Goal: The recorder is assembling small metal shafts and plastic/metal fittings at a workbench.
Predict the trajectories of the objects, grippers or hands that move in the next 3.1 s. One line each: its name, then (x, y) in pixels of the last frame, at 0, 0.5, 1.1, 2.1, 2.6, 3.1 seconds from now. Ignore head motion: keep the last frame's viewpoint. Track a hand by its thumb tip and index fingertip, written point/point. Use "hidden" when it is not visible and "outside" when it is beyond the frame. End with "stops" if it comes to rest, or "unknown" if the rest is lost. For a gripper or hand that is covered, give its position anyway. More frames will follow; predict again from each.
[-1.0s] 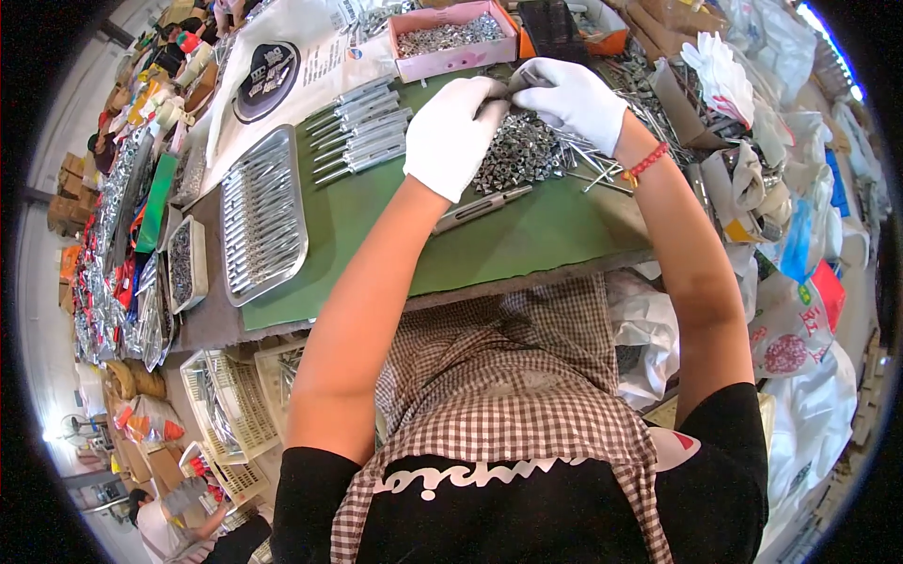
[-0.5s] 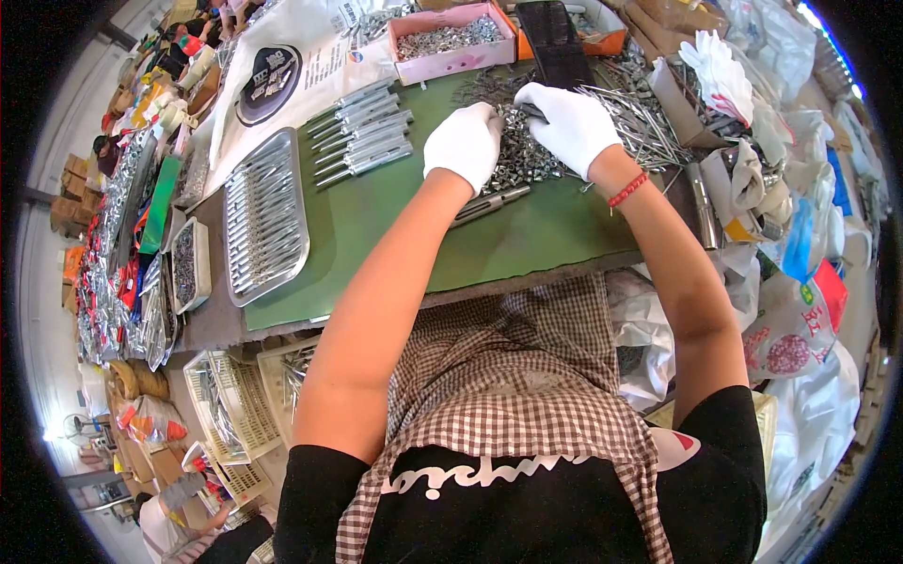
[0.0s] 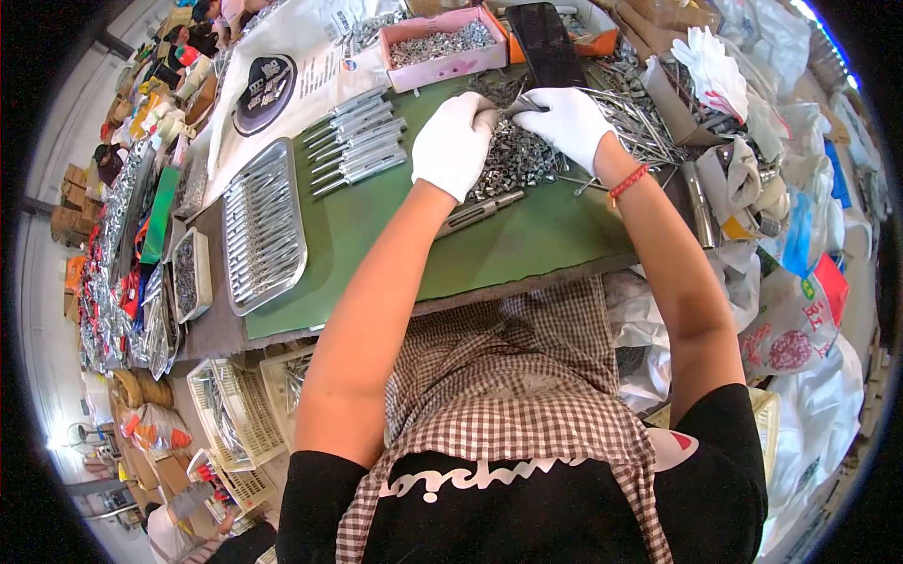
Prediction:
pair of metal tube shafts: (477, 214) (477, 214) hidden (473, 214) (473, 216) (452, 213)
thin dark metal springs: (516, 107) (519, 113) (568, 144) (532, 250) (538, 216) (543, 183)
left hand: (492, 114)/(488, 112) (501, 121)/(491, 116) (526, 182)/(521, 170) (499, 200)/(489, 178) (465, 233)/(457, 216) (442, 238)/(430, 218)
right hand: (519, 116)/(515, 112) (520, 119)/(523, 112) (561, 152)/(562, 143) (526, 250)/(525, 243) (521, 286)/(509, 276) (542, 190)/(540, 180)

